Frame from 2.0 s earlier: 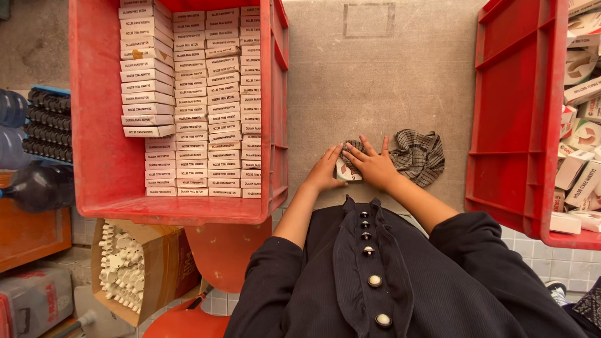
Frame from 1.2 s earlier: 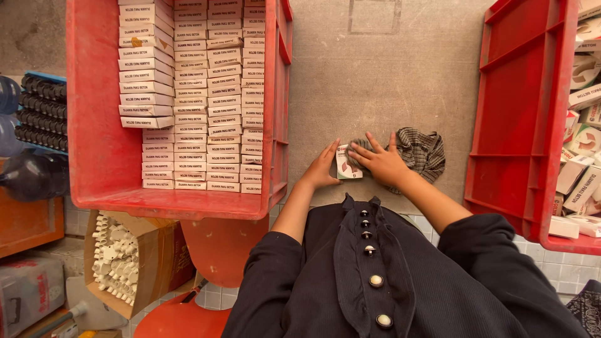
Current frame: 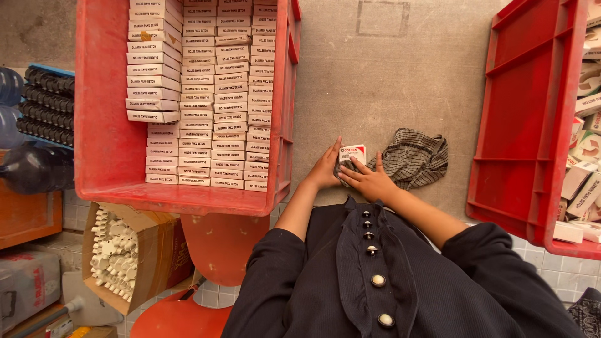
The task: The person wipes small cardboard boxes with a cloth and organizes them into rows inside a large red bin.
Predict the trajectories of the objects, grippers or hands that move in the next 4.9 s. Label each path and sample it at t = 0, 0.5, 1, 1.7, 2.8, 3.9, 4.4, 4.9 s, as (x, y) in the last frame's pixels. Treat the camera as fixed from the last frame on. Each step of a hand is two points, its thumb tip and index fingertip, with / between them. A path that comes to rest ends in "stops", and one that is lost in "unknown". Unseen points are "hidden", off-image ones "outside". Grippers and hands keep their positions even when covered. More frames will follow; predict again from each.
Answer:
small white printed cardboard box: (352, 161) (352, 162) (353, 163) (352, 163) (371, 162) (374, 163) (374, 166) (357, 163)
left hand: (341, 182)/(340, 137) (343, 185)/(339, 137) (344, 185)/(340, 138) (344, 186)/(339, 139) (365, 187)/(373, 136) (369, 188)/(370, 136) (366, 188)/(379, 146) (350, 184)/(352, 137)
right hand: (366, 184)/(339, 175) (360, 185)/(357, 156) (352, 166)/(352, 145) (358, 168)/(358, 148) (381, 189)/(360, 178) (394, 185)/(368, 177) (390, 187)/(373, 180) (371, 170)/(358, 150)

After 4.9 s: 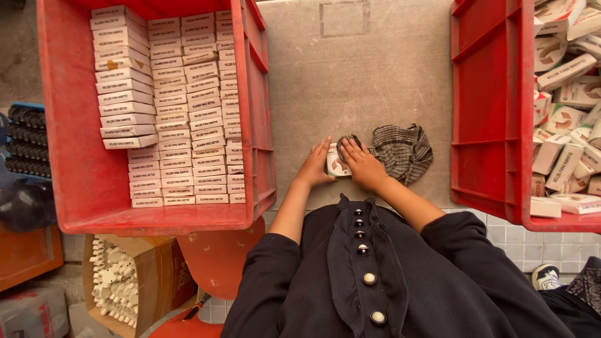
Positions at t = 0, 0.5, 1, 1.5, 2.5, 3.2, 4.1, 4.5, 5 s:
small white printed cardboard box: (339, 161) (336, 161) (336, 161) (336, 161) (340, 159) (351, 160) (363, 165) stops
left hand: (334, 182)/(330, 136) (336, 182)/(331, 136) (333, 180)/(330, 134) (333, 182)/(326, 134) (335, 184)/(327, 134) (346, 184)/(343, 134) (365, 185)/(361, 132) (368, 188)/(360, 130) (369, 189)/(361, 131)
right hand: (354, 166)/(339, 147) (350, 168)/(334, 152) (353, 173)/(330, 151) (355, 174)/(327, 155) (357, 190)/(329, 164) (363, 181)/(340, 176) (378, 166)/(357, 153) (383, 164)/(358, 150) (383, 163)/(360, 143)

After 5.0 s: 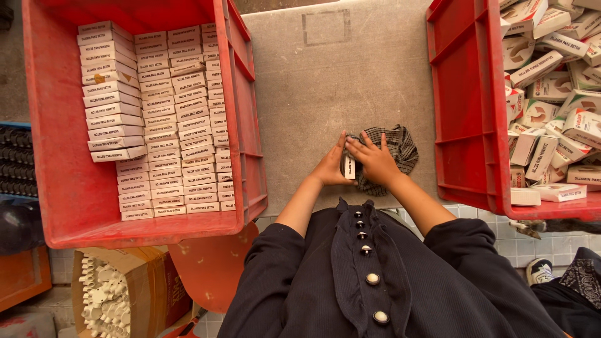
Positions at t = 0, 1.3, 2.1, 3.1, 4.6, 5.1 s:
dark checkered cloth: (393, 152) (379, 155) stops
small white printed cardboard box: (349, 165) (264, 135) (95, 169) (75, 167) stops
left hand: (355, 187)/(344, 132) (308, 167)/(268, 132) (120, 166)/(112, 169) (92, 161)/(111, 162) (96, 157)/(109, 164) (90, 155)/(106, 163)
right hand: (368, 162)/(344, 144) (324, 136)/(316, 142) (121, 157)/(130, 152) (87, 158)/(126, 147) (136, 181)/(102, 161) (143, 180)/(106, 160)

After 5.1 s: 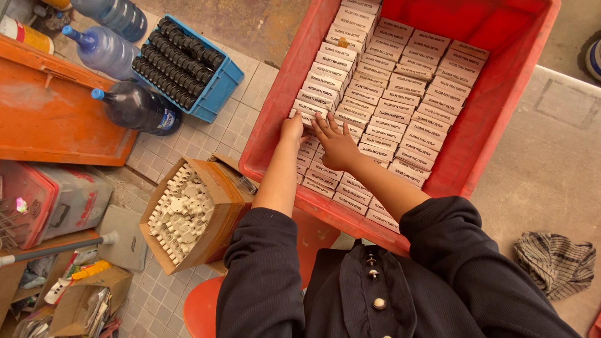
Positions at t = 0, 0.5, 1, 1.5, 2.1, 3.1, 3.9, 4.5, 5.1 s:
left hand: (299, 108)/(296, 118) (300, 108)/(295, 119) (300, 133)/(296, 129) (298, 120)/(296, 123) (295, 112)/(298, 121) outside outside outside (567, 215)/(566, 220)
right hand: (331, 155)/(313, 122) (331, 135)/(336, 123) (309, 145)/(316, 130) (307, 136)/(333, 116) (317, 122)/(333, 121) outside outside outside outside

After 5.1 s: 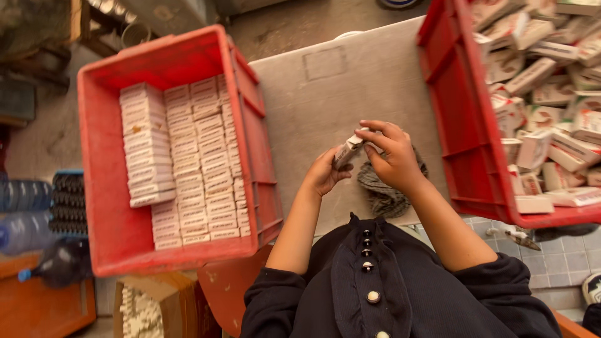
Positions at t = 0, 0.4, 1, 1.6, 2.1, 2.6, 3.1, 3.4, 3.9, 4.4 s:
small white printed cardboard box: (349, 150) (323, 181) (324, 184) (327, 183) (329, 181) (328, 182) (328, 180) (326, 180) (326, 180) (330, 184)
left hand: (341, 146)/(348, 148) (314, 169)/(317, 171) (325, 178)/(322, 165) (325, 181)/(327, 167) (327, 182)/(327, 167) (327, 182)/(328, 166) (330, 183)/(327, 166) (328, 180)/(327, 166) (330, 180)/(323, 174) (324, 186)/(327, 170)
right hand: (365, 148)/(356, 134) (329, 168)/(327, 160) (329, 181)/(327, 172) (332, 180)/(331, 171) (334, 176)/(329, 172) (333, 180)/(330, 173) (335, 184)/(329, 174) (333, 186)/(327, 172) (333, 182)/(327, 170) (331, 178)/(330, 172)

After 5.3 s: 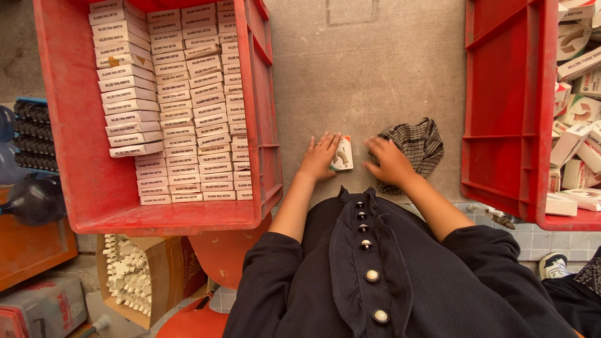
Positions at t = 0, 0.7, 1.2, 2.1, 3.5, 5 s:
left hand: (334, 176)/(341, 134) (346, 172)/(346, 130) (345, 172)/(343, 128) (345, 169)/(337, 122) (348, 173)/(341, 120) (353, 171)/(340, 119)
right hand: (366, 164)/(363, 144) (350, 169)/(346, 153) (351, 174)/(342, 158) (350, 180)/(337, 163) (359, 147)/(344, 138) (359, 150)/(341, 142)

